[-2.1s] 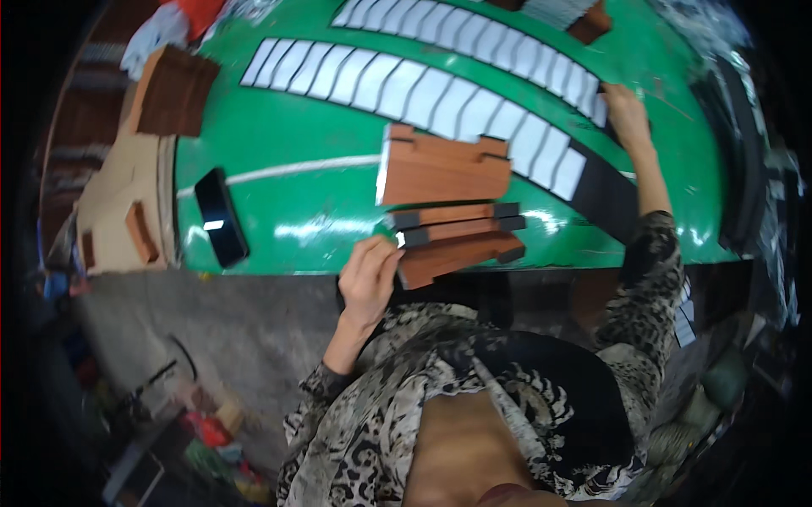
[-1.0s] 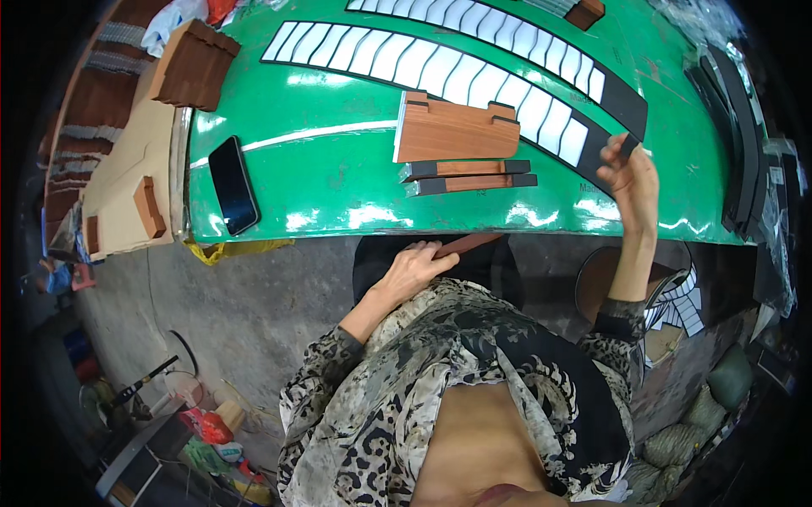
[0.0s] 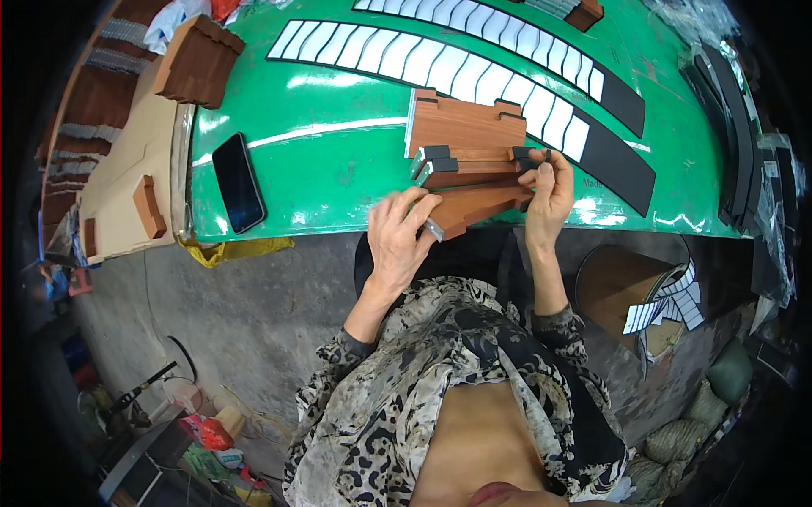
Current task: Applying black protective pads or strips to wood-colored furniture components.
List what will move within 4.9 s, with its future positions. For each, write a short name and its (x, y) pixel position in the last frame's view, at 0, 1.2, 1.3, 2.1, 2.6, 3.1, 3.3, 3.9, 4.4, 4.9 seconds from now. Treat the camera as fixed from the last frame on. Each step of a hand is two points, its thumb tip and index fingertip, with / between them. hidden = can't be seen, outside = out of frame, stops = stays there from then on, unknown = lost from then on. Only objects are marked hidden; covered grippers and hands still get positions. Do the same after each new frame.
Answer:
wooden furniture leg with metal end plate: (476, 207) (476, 199) (472, 198) (475, 197) (483, 197) (484, 188) (479, 183) (481, 198) (470, 196) (464, 199)
stack of wooden furniture legs with black pads: (469, 137) (469, 137) (469, 137) (469, 137) (469, 137) (469, 137) (472, 141) (479, 163) (471, 169) (463, 171)
small black protective pad: (546, 157) (453, 203) (449, 203) (451, 202) (454, 202) (443, 182) (441, 169) (440, 187) (426, 199) (420, 203)
left hand: (434, 225)/(435, 198) (448, 214)/(445, 191) unknown
right hand: (541, 165)/(540, 153) (463, 213)/(458, 193) (463, 213)/(458, 193) (462, 212)/(457, 192) (466, 213)/(463, 183) (524, 195)/(559, 141) (514, 184)/(540, 118) (553, 155)/(530, 130) (555, 170)/(525, 132) (505, 179)/(549, 105)

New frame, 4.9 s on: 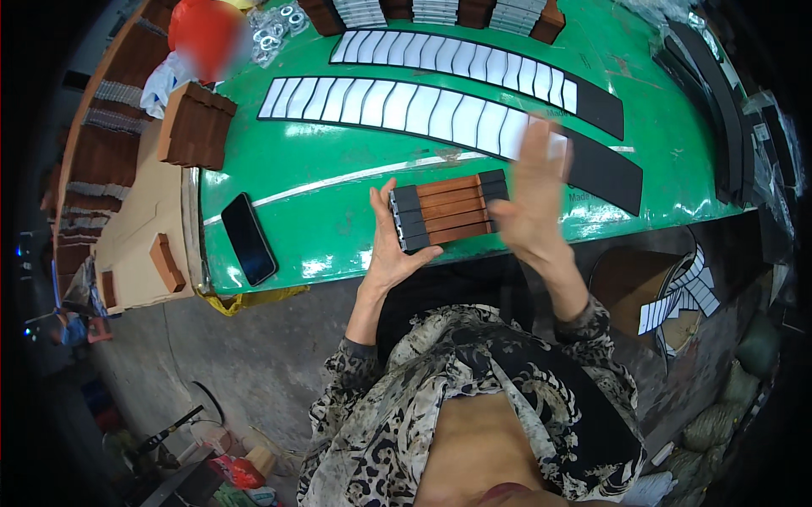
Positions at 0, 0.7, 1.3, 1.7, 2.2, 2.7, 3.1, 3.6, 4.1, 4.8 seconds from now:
wooden furniture leg with metal end plate: (455, 233) (452, 233) (470, 221) (467, 223) (448, 229) (446, 231) (451, 229) hidden hidden hidden
stack of wooden furniture legs with black pads: (450, 208) (446, 210) (463, 201) (463, 200) (444, 210) (446, 209) (462, 206) (583, 119) (573, 0) outside
small black protective pad: (416, 242) (429, 239) (421, 240) (415, 240) (408, 241) (407, 239) (403, 196) hidden hidden hidden
left hand: (443, 254)/(371, 184) (438, 246)/(395, 185) (435, 246)/(410, 195) (423, 253)/(392, 185) (410, 251)/(389, 187) (418, 256)/(376, 178) (418, 243)/(378, 152) (410, 153)/(387, 121) (398, 215)/(390, 190) unknown
right hand: (484, 213)/(515, 136) (405, 213)/(428, 129) (362, 215)/(370, 155) (390, 237)/(391, 173) (471, 241)/(481, 161) (474, 245)/(486, 164) (502, 250)/(509, 178) (612, 175)/(590, 150) (584, 7)/(573, 16) outside/(566, 16)

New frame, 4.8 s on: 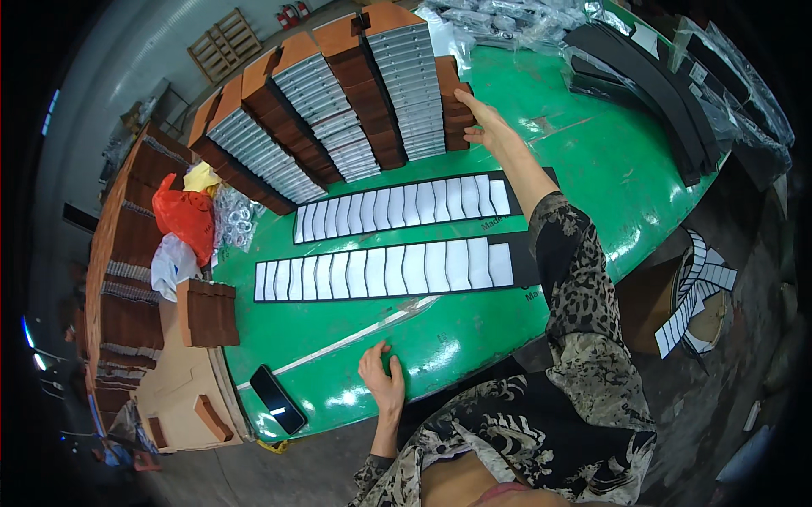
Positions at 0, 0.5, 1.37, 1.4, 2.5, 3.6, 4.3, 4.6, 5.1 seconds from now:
stack of wooden furniture legs with black pads: (453, 86) (452, 92) (455, 111) stops
right hand: (452, 91)/(466, 106) (463, 113)/(476, 119) (303, 177)/(297, 152) (307, 172)/(302, 146) (385, 299)/(369, 280) (304, 383)/(299, 383) (323, 375)/(319, 375) stops

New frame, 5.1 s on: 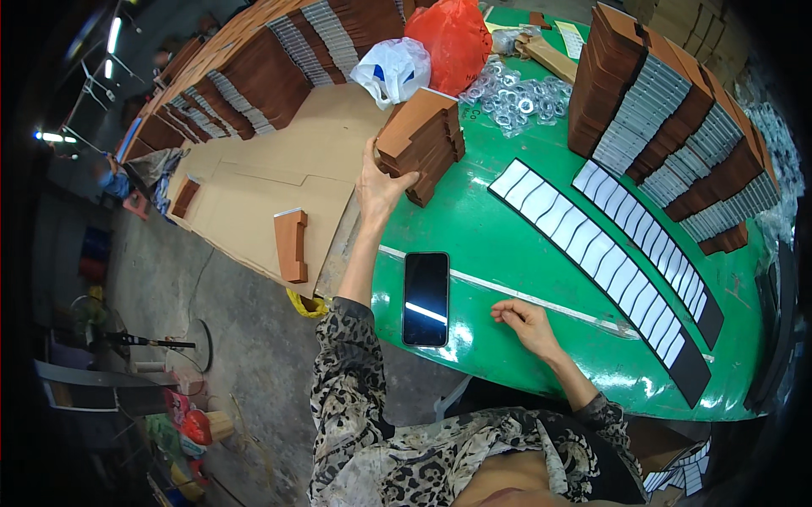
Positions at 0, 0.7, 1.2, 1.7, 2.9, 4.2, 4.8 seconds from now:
stack of bare wooden furniture legs: (419, 133) (421, 135) (434, 137) (525, 281) (608, 352) stops
small black protective pad: hidden hidden hidden hidden hidden (687, 321) (672, 361)
left hand: (415, 177)/(370, 137) (419, 180)/(384, 143) (448, 183)/(407, 147) (487, 294)/(469, 213) (566, 371)/(570, 296) (594, 405)/(606, 407) (590, 401)/(609, 394)
right hand: (503, 313)/(493, 308) (502, 304)/(492, 299) (435, 136)/(439, 146) (549, 321)/(544, 254) (633, 355)/(639, 325) (683, 327)/(682, 328) (676, 365)/(670, 355)

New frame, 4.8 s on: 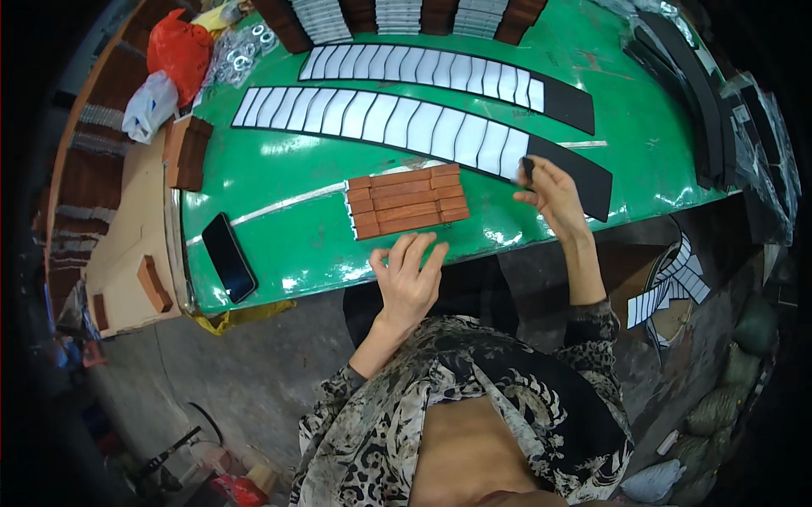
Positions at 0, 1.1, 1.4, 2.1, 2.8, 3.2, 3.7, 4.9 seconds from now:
small black protective pad: (528, 169) (456, 223) stops
left hand: (431, 263)/(442, 245) (436, 249)/(444, 233) (437, 250)/(445, 232) (435, 249)/(442, 233) (435, 247)/(443, 229) (434, 246)/(444, 228) (440, 247)/(446, 233) (444, 246)/(446, 231)
right hand: (533, 169)/(519, 163) (469, 230)/(460, 211) (469, 230)/(458, 212) (478, 235)/(476, 210) (466, 233)/(463, 212) stops

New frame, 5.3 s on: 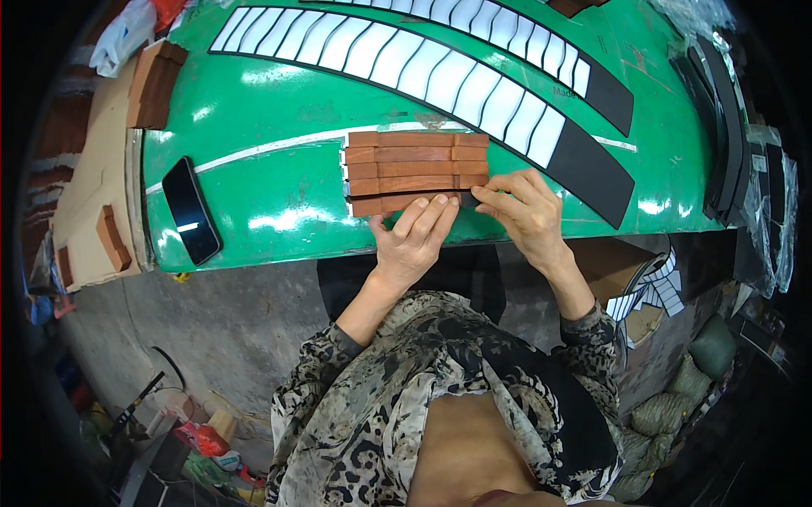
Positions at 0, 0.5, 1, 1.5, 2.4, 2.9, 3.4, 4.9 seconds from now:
left hand: (440, 218)/(453, 205) (432, 217)/(449, 201) (430, 217)/(448, 199) (428, 217)/(449, 199) (441, 222)/(452, 205) (442, 222)/(453, 210) (440, 222)/(453, 210) (433, 234)/(458, 216)
right hand: (482, 209)/(478, 190) (495, 208)/(499, 185) (482, 206)/(490, 188) (484, 209)/(492, 190) (482, 223)/(483, 205) (479, 215)/(479, 196) (478, 215)/(478, 196) (563, 148)/(565, 134)

